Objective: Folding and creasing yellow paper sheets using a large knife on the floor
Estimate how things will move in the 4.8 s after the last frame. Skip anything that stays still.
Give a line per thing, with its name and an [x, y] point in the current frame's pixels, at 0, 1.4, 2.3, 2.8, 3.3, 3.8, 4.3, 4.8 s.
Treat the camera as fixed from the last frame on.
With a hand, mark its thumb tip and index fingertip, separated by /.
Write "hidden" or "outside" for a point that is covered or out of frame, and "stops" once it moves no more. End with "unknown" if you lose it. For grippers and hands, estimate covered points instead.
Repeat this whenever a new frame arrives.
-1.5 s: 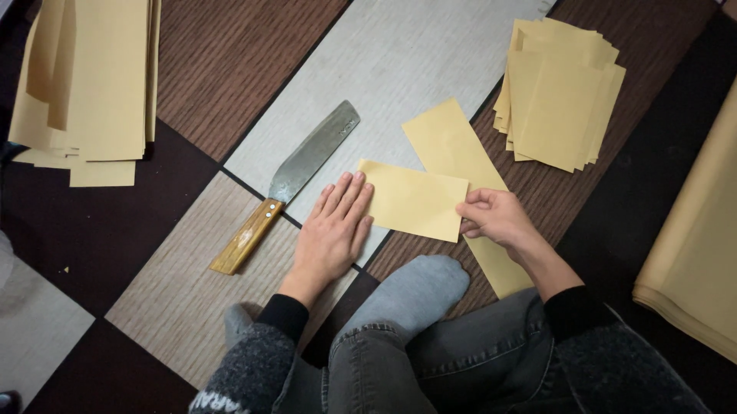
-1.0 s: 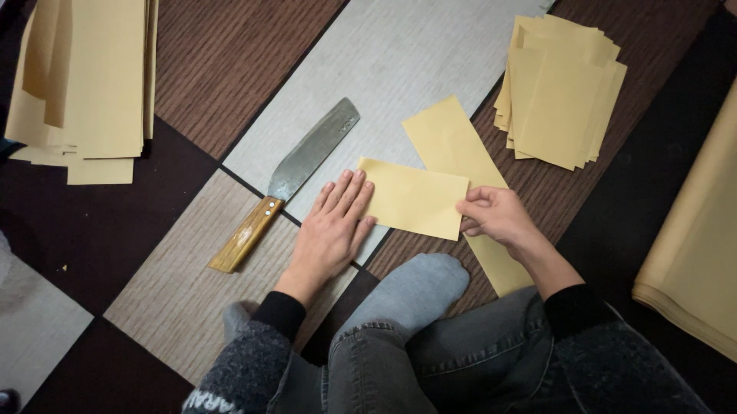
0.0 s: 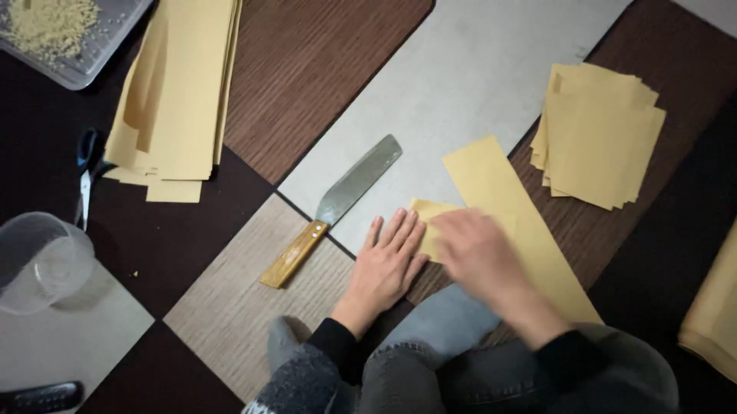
folded yellow paper sheet: [431, 219] [480, 225] [472, 220] [480, 229] [484, 230] [491, 228] [455, 229] [465, 245]
left hand: [428, 257]/[423, 221] [417, 290]/[425, 250] [414, 290]/[417, 253] [414, 293]/[419, 254] [416, 294]/[420, 257] [413, 295]/[420, 257] [414, 296]/[419, 258] [409, 291]/[418, 252]
right hand: [439, 243]/[430, 221] [423, 230]/[412, 213] [410, 241]/[404, 216] [410, 230]/[405, 206] [412, 218]/[408, 192] [417, 224]/[415, 195] [460, 248]/[464, 194] [469, 241]/[479, 224]

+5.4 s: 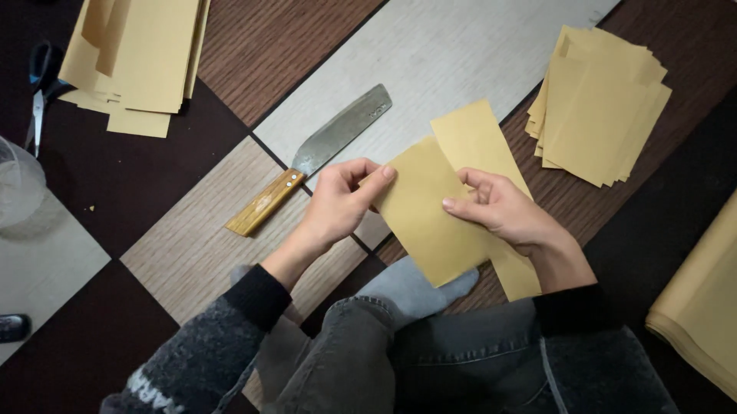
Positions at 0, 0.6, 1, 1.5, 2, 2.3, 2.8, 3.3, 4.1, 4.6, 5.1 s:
large knife with wooden handle: [310, 156] [310, 156] [310, 156] [318, 155] [315, 147] [347, 149] [355, 156] [358, 155] [413, 158] [408, 154] [404, 160]
folded yellow paper sheet: [433, 210] [455, 208] [472, 184] [528, 153] [525, 160] [523, 161] [531, 159] [531, 158] [484, 181] [483, 184] [478, 186]
left hand: [393, 171]/[395, 182] [413, 171]/[415, 181] [388, 169]/[390, 158] [301, 198]/[283, 167] [300, 187]/[285, 165] [325, 186]/[306, 164] [330, 190]/[314, 167] [331, 189]/[315, 166] [385, 189]/[371, 162] [384, 183]/[367, 157] [378, 187]/[364, 159]
right hand: [446, 207]/[445, 194] [465, 227]/[470, 227] [475, 201]/[474, 200] [535, 170]/[522, 166] [534, 174]/[523, 172] [534, 175]/[525, 174] [539, 172]/[530, 167] [542, 172]/[534, 165] [495, 191]/[495, 196] [491, 196]/[494, 200] [486, 202]/[490, 204]

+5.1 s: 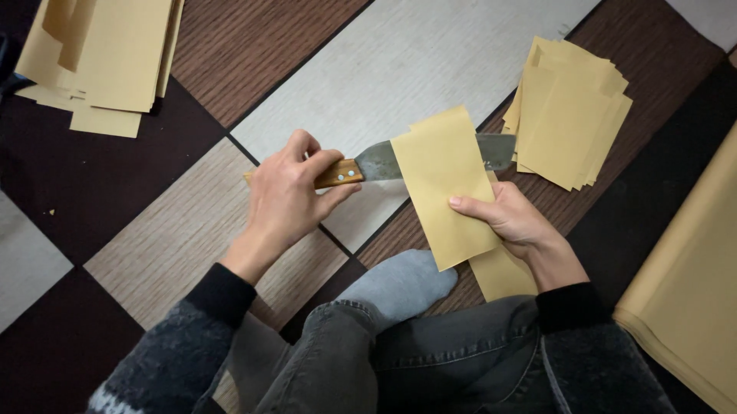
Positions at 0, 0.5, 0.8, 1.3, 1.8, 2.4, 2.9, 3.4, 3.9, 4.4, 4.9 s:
large knife with wooden handle: [379, 161] [327, 157] [370, 163] [362, 156] [340, 162] [379, 156] [336, 157] [383, 155] [329, 150] [390, 160] [354, 148]
folded yellow paper sheet: [447, 189] [465, 182] [453, 183] [455, 183] [460, 180] [452, 186] [459, 182] [448, 188] [459, 180] [450, 185] [453, 182]
left hand: [353, 188]/[339, 160] [300, 188]/[285, 159] [344, 190]/[330, 164] [335, 182]/[320, 155] [314, 192]/[300, 167] [353, 183]/[338, 156] [310, 186]/[294, 160] [360, 183]/[346, 155] [304, 180]/[288, 151] [365, 188]/[352, 158] [326, 176]/[312, 147]
right hand: [455, 203]/[459, 206] [472, 194]/[476, 197] [462, 196]/[466, 201] stops

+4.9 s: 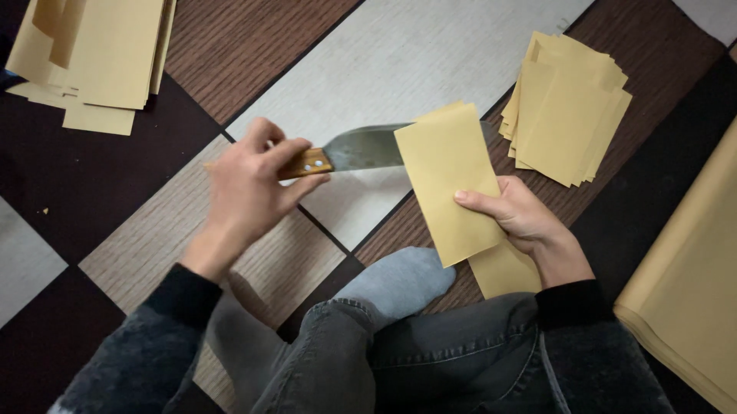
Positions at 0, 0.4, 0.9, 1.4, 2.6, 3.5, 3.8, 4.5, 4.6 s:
large knife with wooden handle: [349, 149] [342, 157] [380, 158] [332, 152] [329, 150] [349, 147] [334, 148] [367, 154] [353, 151]
folded yellow paper sheet: [449, 184] [449, 184] [442, 193] [451, 185] [448, 185] [446, 187] [451, 187] [435, 200] [437, 197]
left hand: [322, 178]/[307, 148] [316, 186]/[301, 157] [356, 184]/[345, 154] [307, 181]/[292, 151] [302, 180]/[287, 150] [322, 174]/[308, 145] [307, 179]/[292, 147] [341, 179]/[328, 148] [324, 177]/[310, 147]
right hand: [461, 198]/[466, 201] [461, 197]/[466, 201] [455, 204]/[458, 208] [461, 198]/[465, 202] [461, 199]/[465, 201] [459, 199]/[464, 202] [462, 200]/[468, 205] [450, 208]/[454, 210] [451, 206]/[456, 207]

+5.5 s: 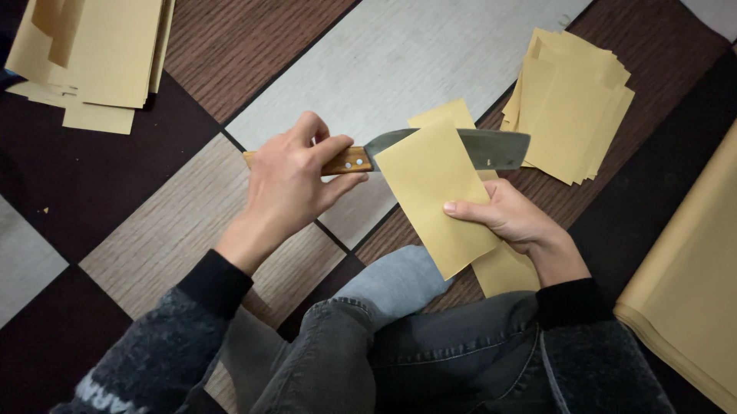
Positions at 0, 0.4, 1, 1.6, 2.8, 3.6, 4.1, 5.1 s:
large knife with wooden handle: [383, 146] [364, 143] [364, 149] [366, 145] [294, 96] [310, 112] [358, 88] [358, 88]
folded yellow paper sheet: [438, 199] [439, 196] [438, 197] [435, 200] [443, 193] [482, 154] [482, 148] [548, 92]
left hand: [358, 181]/[349, 145] [332, 174]/[318, 140] [335, 178]/[323, 144] [334, 176]/[323, 142] [271, 138]/[247, 109] [299, 143]/[280, 116] [449, 183]/[441, 192] [391, 178]/[388, 148]
right hand: [449, 210]/[454, 211] [451, 207]/[458, 209] [449, 208]/[454, 209] [447, 211]/[452, 212] [449, 206]/[455, 207] [483, 163]/[487, 161] [475, 167]/[478, 159] [556, 130]/[569, 136]

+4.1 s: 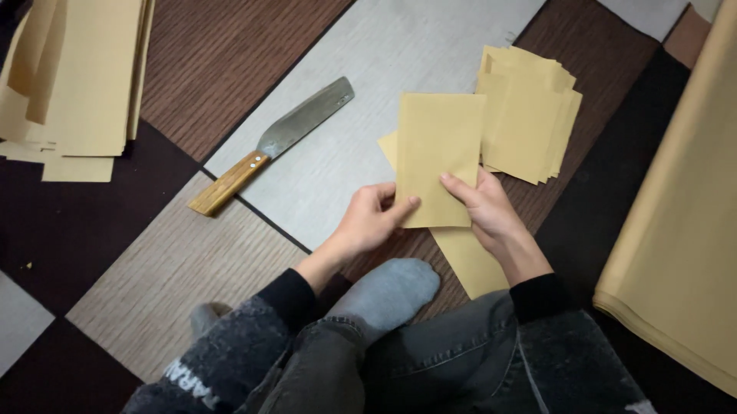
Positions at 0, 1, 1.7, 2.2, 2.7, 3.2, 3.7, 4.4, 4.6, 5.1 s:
folded yellow paper sheet: [439, 160] [504, 98] [500, 83] stops
long yellow paper strip: [457, 241] [457, 241] [458, 188] [443, 178] [382, 148] [330, 160] [392, 159] [391, 173] stops
left hand: [418, 197]/[413, 205] [364, 197]/[358, 169] [363, 198]/[357, 169] [367, 190]/[359, 171] [335, 129]/[337, 139] [262, 137]/[268, 130] [387, 213]/[401, 170] [400, 214]/[398, 181] [399, 215]/[400, 182] [349, 201]/[352, 163]
right hand: [443, 178]/[447, 170] [520, 133]/[535, 137] [428, 208]/[466, 167] [443, 180]/[448, 174] [427, 195]/[430, 180] [429, 188]/[433, 182] [438, 174]/[438, 175] [434, 179]/[432, 189] [426, 191]/[433, 193] [428, 192]/[432, 196]

